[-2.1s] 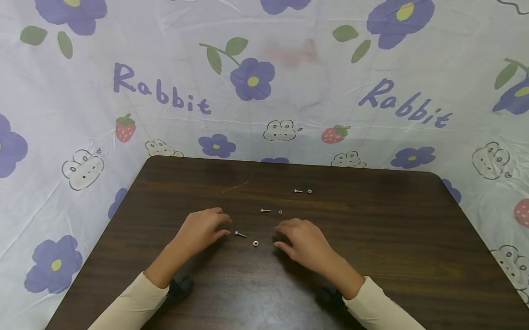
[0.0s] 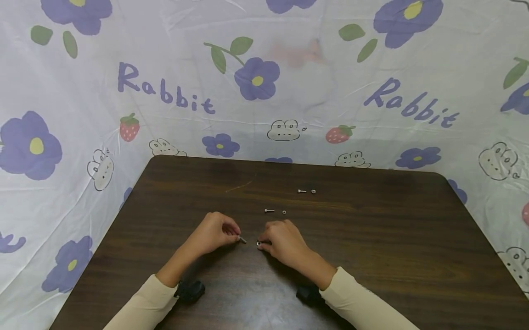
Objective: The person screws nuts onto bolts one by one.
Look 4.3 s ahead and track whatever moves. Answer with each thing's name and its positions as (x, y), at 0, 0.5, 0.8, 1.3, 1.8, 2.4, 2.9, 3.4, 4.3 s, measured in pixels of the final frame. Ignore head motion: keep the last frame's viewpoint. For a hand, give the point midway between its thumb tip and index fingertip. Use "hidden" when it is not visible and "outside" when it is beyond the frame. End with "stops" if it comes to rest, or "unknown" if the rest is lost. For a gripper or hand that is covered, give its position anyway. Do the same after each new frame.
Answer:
large silver bolt: (242, 239) (243, 239) (244, 225) (253, 216) (266, 209) (287, 205) (291, 205) stops
large silver nut: (259, 244) (259, 245) (261, 246) (273, 232) (293, 212) (298, 206) stops
left hand: (246, 230) (248, 228) (248, 219) (254, 209) (267, 203) (284, 200) (288, 200) stops
right hand: (263, 238) (265, 240) (266, 241) (275, 226) (293, 208) (298, 205) stops

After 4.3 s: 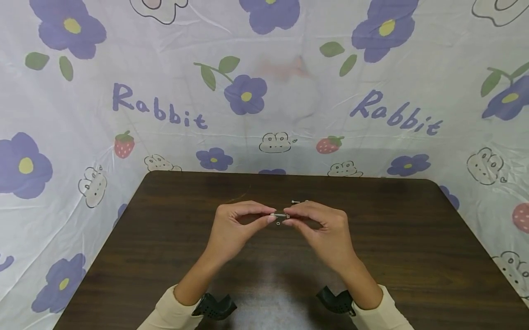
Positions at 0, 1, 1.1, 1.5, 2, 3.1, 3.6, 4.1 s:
right hand: (287, 213) (289, 216) (291, 217) (298, 214) (289, 211) (289, 212) (290, 209) (288, 214)

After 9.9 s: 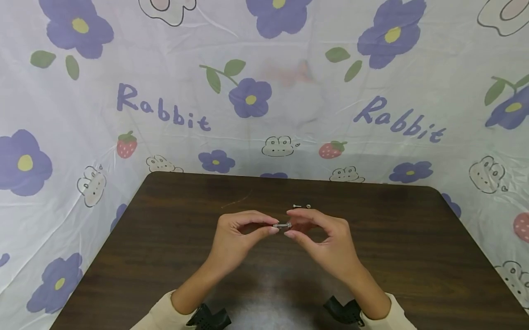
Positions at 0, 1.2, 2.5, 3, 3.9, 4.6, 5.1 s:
large silver bolt: (281, 225) (281, 233) (281, 234) stops
large silver nut: (288, 225) (289, 233) (289, 234) stops
right hand: (290, 219) (289, 228) (289, 229) (290, 231) (288, 228) (288, 233) (289, 236)

